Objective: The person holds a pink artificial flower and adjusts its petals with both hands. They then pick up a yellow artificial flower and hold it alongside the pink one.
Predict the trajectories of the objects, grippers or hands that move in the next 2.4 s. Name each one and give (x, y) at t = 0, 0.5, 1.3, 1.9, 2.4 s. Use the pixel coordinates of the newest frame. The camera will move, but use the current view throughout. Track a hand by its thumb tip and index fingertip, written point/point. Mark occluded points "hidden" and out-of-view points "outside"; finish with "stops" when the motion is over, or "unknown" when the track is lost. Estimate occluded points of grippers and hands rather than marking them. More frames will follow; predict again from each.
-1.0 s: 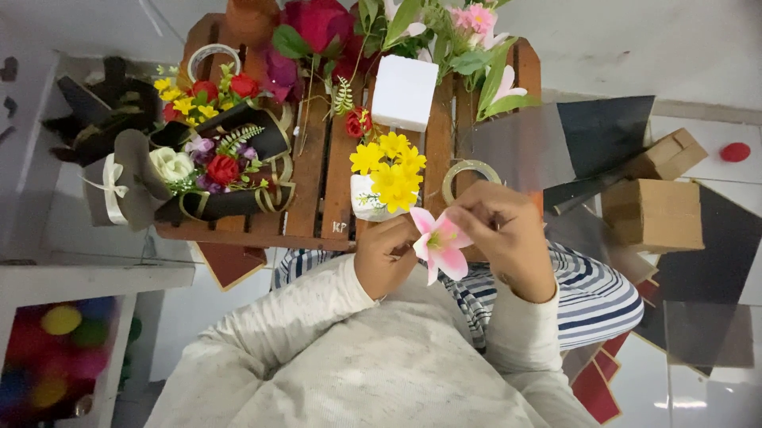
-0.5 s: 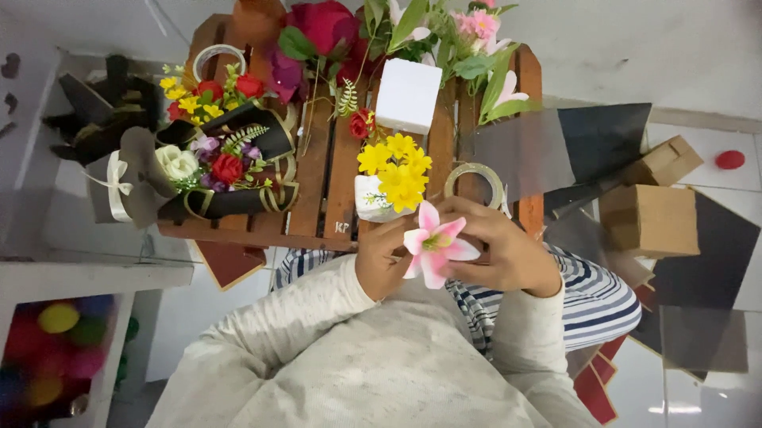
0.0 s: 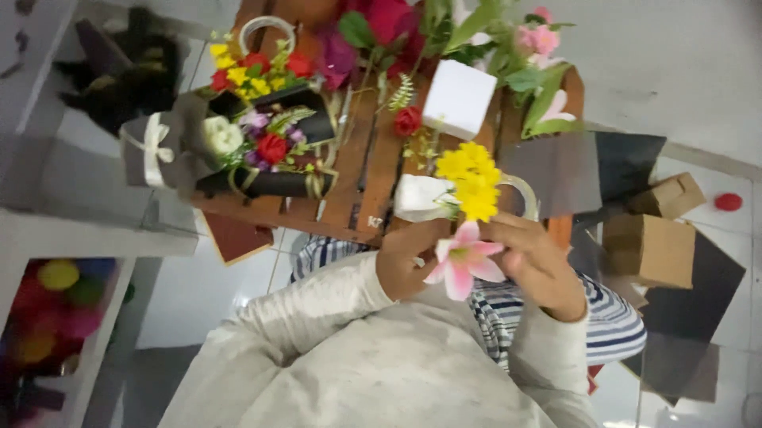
pink artificial lily: (462, 257) (474, 255) (483, 249) (476, 252) (476, 250)
left hand: (455, 242)/(452, 234) (444, 248)/(447, 248) (444, 246)/(446, 245) (439, 246)/(440, 249) (441, 251)/(449, 240)
right hand: (516, 255)/(470, 244) (486, 239)/(515, 256) (505, 231)/(512, 223) (488, 240)/(485, 226) (481, 230)/(482, 226)

